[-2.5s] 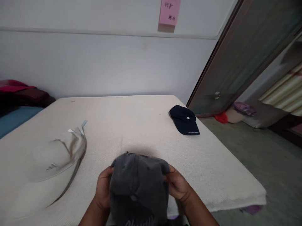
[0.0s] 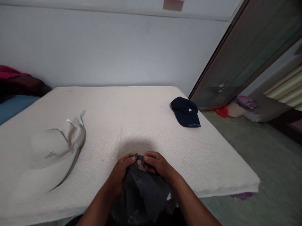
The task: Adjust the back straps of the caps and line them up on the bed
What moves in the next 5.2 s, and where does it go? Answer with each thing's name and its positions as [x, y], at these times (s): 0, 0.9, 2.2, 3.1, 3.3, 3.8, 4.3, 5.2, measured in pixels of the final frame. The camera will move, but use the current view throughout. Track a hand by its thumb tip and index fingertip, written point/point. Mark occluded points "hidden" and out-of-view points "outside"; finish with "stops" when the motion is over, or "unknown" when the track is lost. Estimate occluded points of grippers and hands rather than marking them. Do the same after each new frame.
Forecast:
gray denim cap with lettering: [142, 195] [142, 196] [142, 200] [143, 200] stops
left hand: [136, 158]/[137, 157] [140, 161]/[139, 160] [141, 165]/[142, 166] [145, 164]/[141, 165] [146, 165]/[142, 167] [148, 169]/[145, 170] [149, 169]/[145, 169] [147, 168]/[144, 167]
right hand: [143, 157]/[145, 164] [143, 160]/[146, 165] [150, 157]/[149, 155] [149, 163]/[148, 159] [149, 165]/[148, 162] [150, 169]/[147, 167] [150, 170]/[149, 167] [148, 168]/[148, 166]

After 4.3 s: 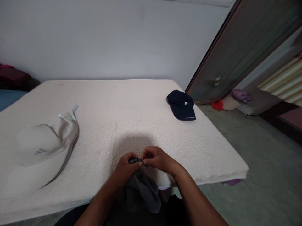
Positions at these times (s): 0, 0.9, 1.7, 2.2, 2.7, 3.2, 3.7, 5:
left hand: [143, 162]/[139, 162] [142, 161]/[138, 160] [140, 159]/[137, 159] [140, 159]/[137, 157] [138, 159]/[138, 159] [138, 160]/[138, 160] [137, 161]/[136, 163] [139, 163]/[137, 166]
right hand: [145, 163]/[143, 160] [143, 161]/[143, 159] [141, 159]/[140, 156] [141, 162]/[140, 157] [141, 162]/[139, 157] [140, 161]/[138, 156] [141, 164]/[136, 158] [143, 169]/[138, 163]

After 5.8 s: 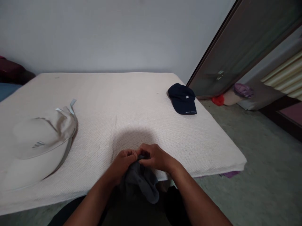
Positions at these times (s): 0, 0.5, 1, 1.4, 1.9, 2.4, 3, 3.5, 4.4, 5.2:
left hand: [139, 157]/[136, 159] [139, 160]/[135, 163] [137, 158]/[135, 160] [139, 160]/[136, 161] [142, 163]/[141, 164] [141, 161]/[141, 163] [138, 161]/[138, 163] [139, 159]/[138, 161] [139, 156]/[139, 160] [133, 152]/[132, 157]
right hand: [142, 162]/[138, 157] [141, 165]/[139, 159] [140, 163]/[135, 158] [141, 163]/[136, 158] [141, 169]/[141, 162] [141, 168]/[140, 160] [140, 166]/[141, 159] [141, 164]/[140, 157] [141, 165]/[142, 157] [146, 153]/[145, 149]

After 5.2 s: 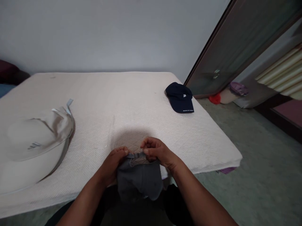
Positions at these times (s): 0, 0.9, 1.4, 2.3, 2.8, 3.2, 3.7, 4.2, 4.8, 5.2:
gray denim cap with lettering: [140, 179] [144, 168] [120, 144] [156, 89] [157, 98] stops
left hand: [131, 151]/[130, 156] [128, 152]/[132, 149] unknown
right hand: [144, 152]/[144, 148] [158, 129]/[156, 128] [156, 148]/[152, 143] [170, 99]/[174, 102] [160, 123]/[162, 121] unknown

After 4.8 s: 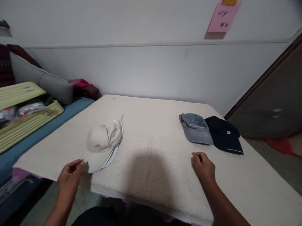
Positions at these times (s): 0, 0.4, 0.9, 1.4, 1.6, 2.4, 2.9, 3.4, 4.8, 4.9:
beige baseball cap: [98, 146] [99, 145] [115, 137] [173, 156] [178, 171] [168, 200] [167, 203] [166, 205] [166, 208] [166, 209]
left hand: [86, 163]/[81, 160] [84, 162]/[77, 161] [106, 151]/[104, 147] [170, 176]/[170, 164] [164, 168]/[173, 167] [170, 169]/[174, 169] [169, 166]/[172, 167] [173, 168]/[176, 170] stops
right hand: [195, 156]/[193, 154] [196, 156]/[194, 154] [197, 155]/[195, 154] [201, 150]/[192, 147] [203, 156]/[196, 153] [194, 167]/[189, 162] [199, 157]/[194, 160] [183, 171]/[183, 178] stops

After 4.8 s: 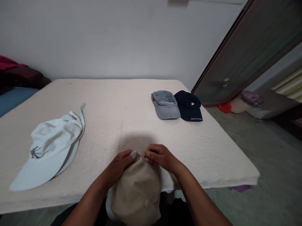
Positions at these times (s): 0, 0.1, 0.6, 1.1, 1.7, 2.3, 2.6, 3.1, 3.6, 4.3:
beige baseball cap: [137, 191] [137, 191] [137, 193] [138, 194] [137, 195] [135, 203] [130, 210] [125, 223] [129, 223] [127, 220]
left hand: [137, 154]/[141, 155] [138, 154]/[141, 156] [140, 156]/[144, 159] [142, 158]/[145, 160] [142, 160]/[144, 166] [138, 165]/[142, 167] [135, 169]/[138, 175] [134, 179]/[137, 180] [139, 177]/[142, 178] [135, 175]/[136, 178]
right hand: [146, 153]/[147, 159] [146, 154]/[147, 159] [146, 156]/[149, 161] [147, 158]/[150, 161] [147, 160]/[149, 163] [144, 164]/[146, 165] [139, 168]/[141, 170] [136, 175]/[140, 176] [140, 174]/[145, 177] [137, 175]/[141, 175]

